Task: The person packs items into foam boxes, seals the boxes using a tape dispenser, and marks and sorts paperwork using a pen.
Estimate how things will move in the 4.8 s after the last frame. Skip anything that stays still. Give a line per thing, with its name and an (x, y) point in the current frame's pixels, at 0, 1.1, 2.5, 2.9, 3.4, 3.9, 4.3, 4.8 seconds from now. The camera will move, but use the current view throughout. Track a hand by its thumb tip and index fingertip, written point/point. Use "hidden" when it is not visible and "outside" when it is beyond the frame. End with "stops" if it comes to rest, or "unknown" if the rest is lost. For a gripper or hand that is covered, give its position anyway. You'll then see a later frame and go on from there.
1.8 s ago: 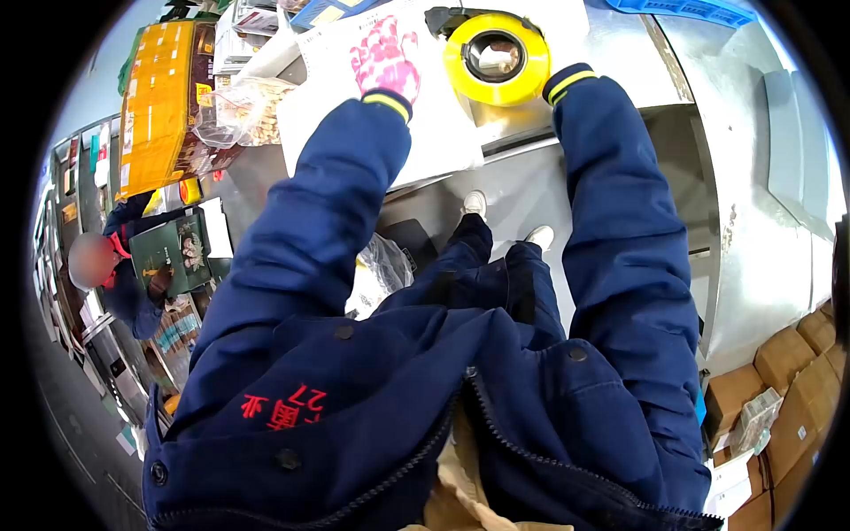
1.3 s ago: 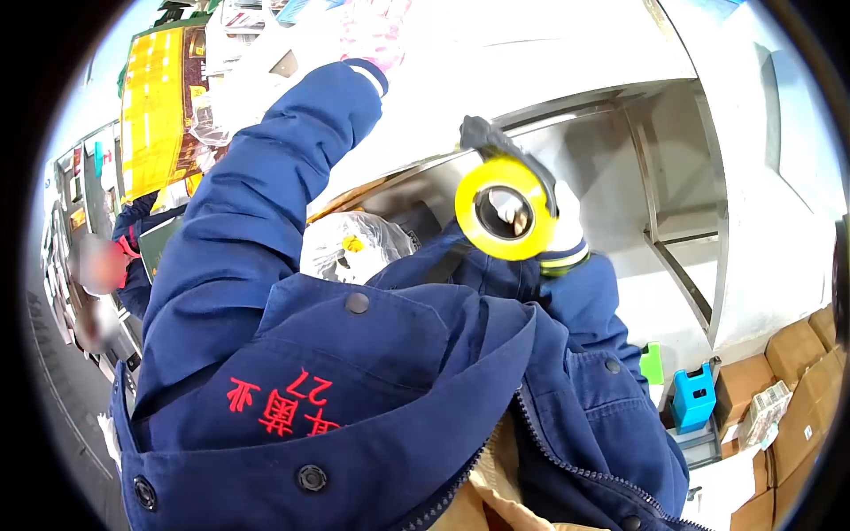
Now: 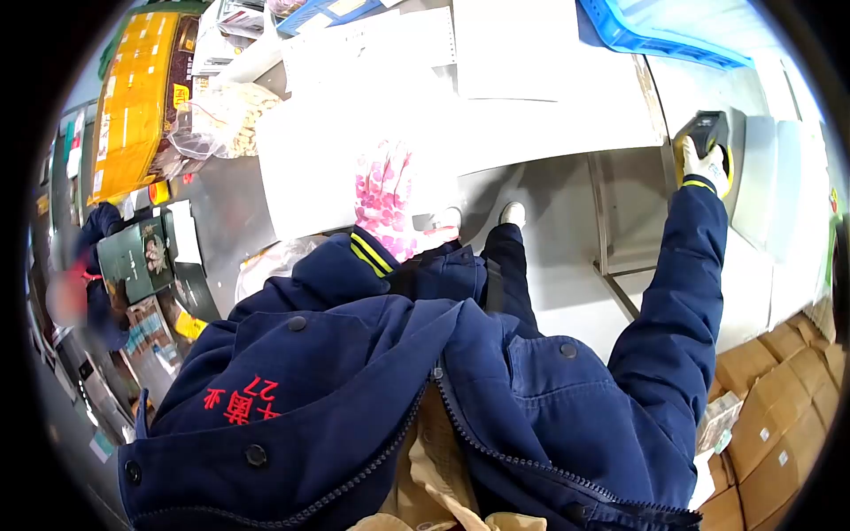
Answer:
white foam box: (356, 153) (334, 153) (348, 150) (350, 132) (360, 126) (364, 145) (277, 220) (236, 222)
left hand: (445, 224)/(416, 157) (408, 219)/(421, 162) (304, 220)/(322, 203) (300, 228)/(305, 210) (290, 234)/(294, 203) (281, 191)/(306, 185) (263, 231)/(268, 226) (277, 244)/(285, 239)
right hand: (685, 138)/(715, 144) (391, 82)/(419, 47) (436, 108)/(462, 98) (475, 100)/(488, 103) (483, 104)/(487, 106) (470, 104)/(461, 110) (277, 203)/(289, 175) (197, 214)/(190, 199)

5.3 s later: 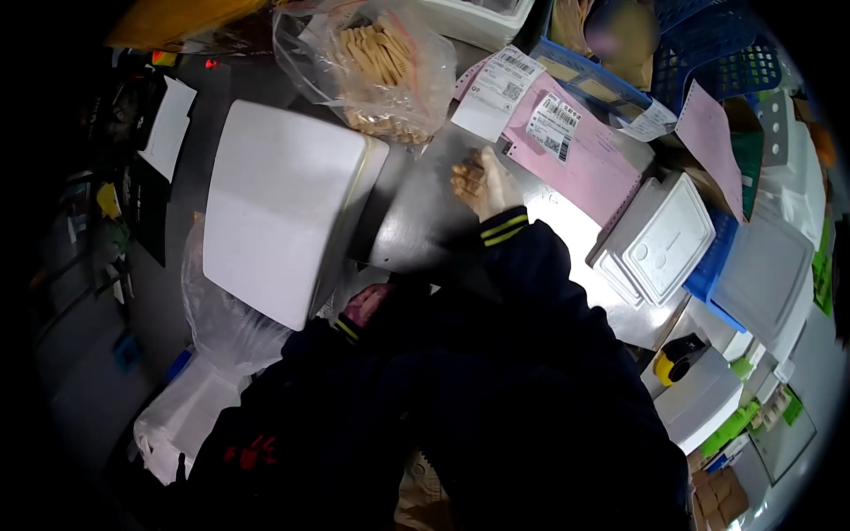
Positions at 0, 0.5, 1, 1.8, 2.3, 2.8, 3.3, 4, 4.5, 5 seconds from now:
white barcode shipping label: (552, 126) (552, 126) (552, 126) (552, 126) (551, 134) (549, 149) (543, 150) (543, 150) (531, 161) (470, 214)
left hand: (381, 281)/(388, 274) (476, 178)/(483, 182) (465, 120)/(471, 143) (477, 129)/(486, 152) (540, 154)/(539, 162) (526, 169)/(530, 173) (523, 173)/(535, 170) (517, 172)/(535, 171) (503, 188)/(517, 180) (448, 245)/(465, 230)
right hand: (486, 151)/(471, 155) (536, 170)/(500, 178) (547, 171)/(520, 183) (590, 114)/(584, 104) (567, 127)/(582, 109) (564, 117)/(555, 105) (552, 123)/(548, 101) (556, 122)/(555, 103) (572, 117)/(579, 97) (502, 219)/(501, 197)

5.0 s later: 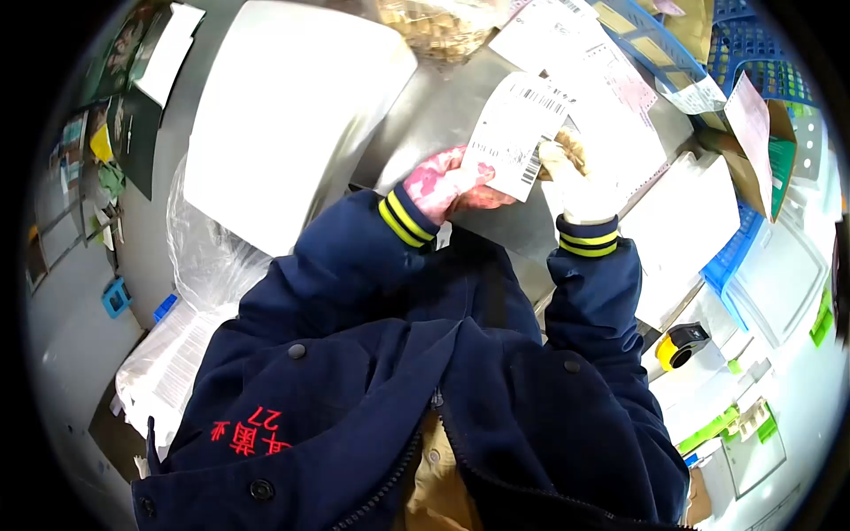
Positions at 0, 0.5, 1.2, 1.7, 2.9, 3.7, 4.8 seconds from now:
white barcode shipping label: (515, 135) (273, 288) (265, 324) (271, 338) (262, 328) (255, 255) (248, 203)
left hand: (486, 167)/(503, 156) (253, 251)/(264, 228) (255, 300)/(262, 281) (271, 312)/(284, 293) (241, 319)/(245, 307) (229, 231)/(235, 219) (236, 187)/(234, 174)
right hand: (549, 149)/(548, 128) (318, 255)/(300, 235) (278, 286)/(277, 277) (291, 312)/(287, 308) (281, 304)/(279, 291) (291, 146)/(300, 129) (294, 144)/(303, 126)

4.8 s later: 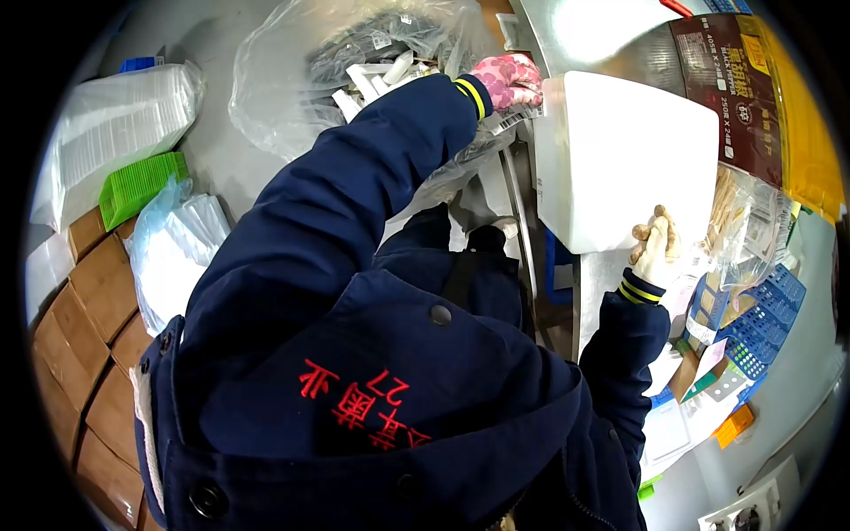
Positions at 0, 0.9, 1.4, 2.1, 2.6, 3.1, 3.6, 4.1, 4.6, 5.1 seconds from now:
white foam box: (631, 159) (629, 165) (630, 45) (619, 25) (618, 23) (608, 17) stops
pink paper form: (665, 310) (665, 310) (665, 310) (665, 310) (665, 310) (665, 310) (658, 310) (657, 305) (660, 314) (640, 308)
left hand: (539, 106)/(538, 91) (539, 103)/(553, 67) (590, 126)/(623, 95) (596, 24)/outside (616, 80)/(622, 47) (676, 290)/(693, 280) (670, 282)/(682, 267) (669, 281)/(678, 266) (671, 296)/(670, 289) (630, 242)/(624, 236)
right hand: (662, 221)/(659, 207) (655, 254)/(656, 243) (658, 133)/(649, 117) (580, 284)/(572, 274) (625, 316)/(625, 303) (627, 324)/(627, 312) (617, 323)/(623, 309) (624, 321)/(625, 315) (672, 368)/(674, 360) (703, 361)/(707, 360)

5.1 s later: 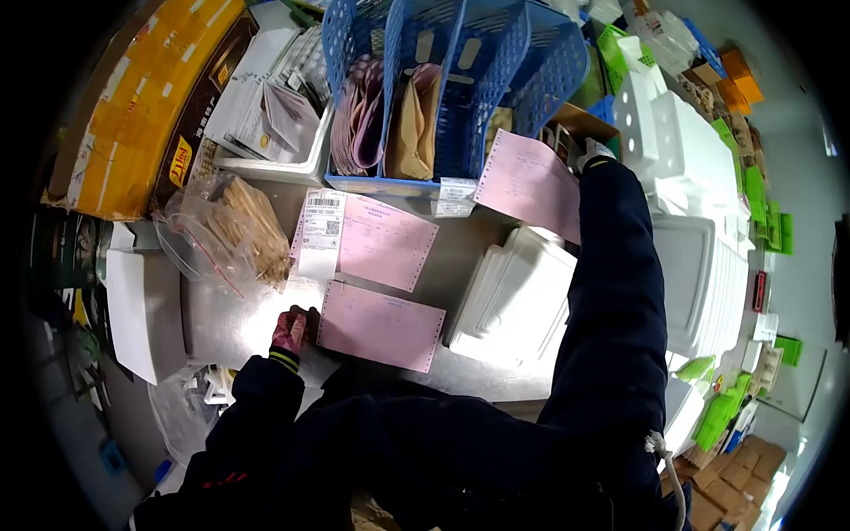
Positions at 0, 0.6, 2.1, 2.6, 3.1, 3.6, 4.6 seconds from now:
black marker pen: hidden hidden (381, 340) (363, 369) (336, 370) (469, 407) (404, 356)
left hand: (299, 315)/(298, 316) (301, 320)/(300, 319) (363, 373)/(360, 362) (333, 360)/(329, 337) (312, 361)/(307, 345) (295, 398)/(300, 399) (353, 380)/(367, 353)
right hand: (578, 156)/(586, 143) (563, 170)/(583, 153) (391, 344)/(384, 319) (332, 364)/(333, 359) (300, 370)/(299, 366) (455, 388)/(445, 382) (389, 347)/(390, 341)

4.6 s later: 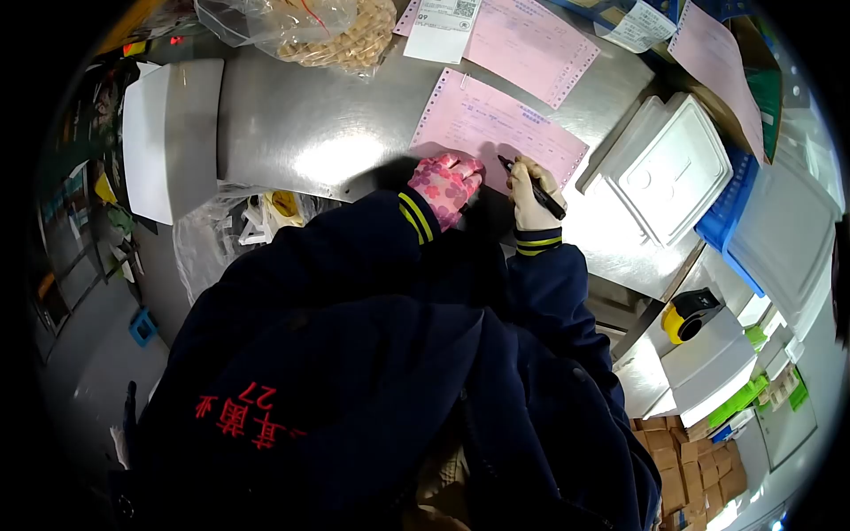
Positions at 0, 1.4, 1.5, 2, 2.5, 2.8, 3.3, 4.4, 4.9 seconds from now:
pink paper form: (499, 133) (499, 133) (499, 133) (499, 133) (513, 144) (545, 142) (554, 78) hidden hidden
black marker pen: (533, 187) (561, 196) (572, 199) hidden hidden hidden hidden hidden hidden
left hand: (450, 208)/(477, 175) (514, 172)/(532, 155) (531, 176)/(547, 160) (454, 117)/(426, 77) (456, 122)/(443, 108) (476, 143)/(479, 118) (498, 90)/(502, 76) unknown
right hand: (517, 170)/(517, 163) (551, 174)/(526, 186) (557, 173)/(535, 185) (789, 110)/(766, 92) (534, 169)/(525, 163) (517, 196)/(484, 187) (558, 126)/(557, 115) outside outside

